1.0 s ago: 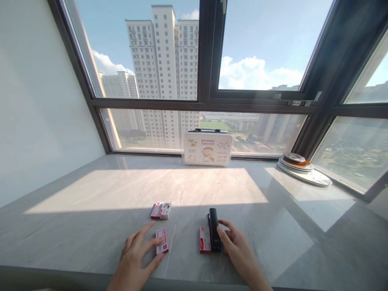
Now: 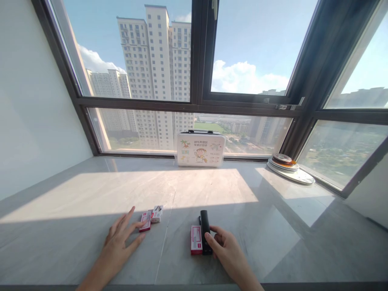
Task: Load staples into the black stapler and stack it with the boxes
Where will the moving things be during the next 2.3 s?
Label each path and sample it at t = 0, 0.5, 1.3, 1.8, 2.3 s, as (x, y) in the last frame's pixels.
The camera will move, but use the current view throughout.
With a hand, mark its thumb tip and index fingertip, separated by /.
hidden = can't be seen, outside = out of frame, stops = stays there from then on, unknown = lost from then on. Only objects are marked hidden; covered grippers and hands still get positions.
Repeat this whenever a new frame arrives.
black stapler: (205, 231) (205, 231) (205, 231) (203, 230) (232, 220)
pink staple box: (196, 238) (196, 238) (196, 238) (196, 249) (227, 237)
pink staple box: (145, 220) (185, 234) (197, 235) (194, 236) (224, 226)
red and grey staple box: (196, 252) (196, 252) (196, 252) (196, 253) (228, 241)
small white printed box: (157, 213) (157, 213) (160, 212) (192, 217) (221, 210)
left hand: (142, 232)/(145, 222) (184, 246)/(184, 226) (162, 207)/(161, 213) (192, 213)/(188, 229) (221, 213)/(216, 220)
right hand: (208, 232)/(206, 229) (207, 233)/(205, 229) (207, 245)/(213, 224) (202, 255)/(201, 237) (234, 244)/(230, 234)

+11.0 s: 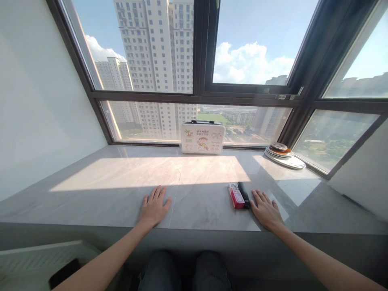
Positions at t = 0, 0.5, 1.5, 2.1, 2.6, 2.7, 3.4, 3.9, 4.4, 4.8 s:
black stapler: (244, 195) (244, 195) (244, 195) (235, 199) (228, 201) (228, 200) (228, 200) (229, 201) (233, 203) (218, 195)
pink staple box: (238, 205) (238, 205) (238, 205) (226, 204) (205, 198) (195, 193) (178, 206) (182, 202) stops
pink staple box: (237, 197) (237, 197) (237, 197) (227, 199) (204, 194) (195, 189) (185, 194) (191, 181) stops
red and grey staple box: (238, 208) (238, 208) (238, 208) (238, 208) (238, 208) (238, 208) (238, 208) (238, 208) (209, 202) (207, 210)

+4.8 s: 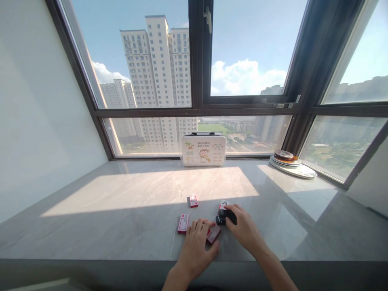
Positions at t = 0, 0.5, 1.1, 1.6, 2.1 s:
black stapler: (226, 216) (221, 215) (233, 215) stops
red and grey staple box: (213, 234) (211, 236) (208, 240) (221, 231) (215, 232)
left hand: (216, 243)/(216, 228) (215, 243)/(215, 225) (206, 247)/(207, 230) (210, 240)/(211, 225) (211, 239)/(211, 228)
right hand: (228, 219)/(223, 209) (219, 205)/(218, 201) (241, 228)/(241, 232) (231, 224)/(234, 230) (215, 215)/(215, 218)

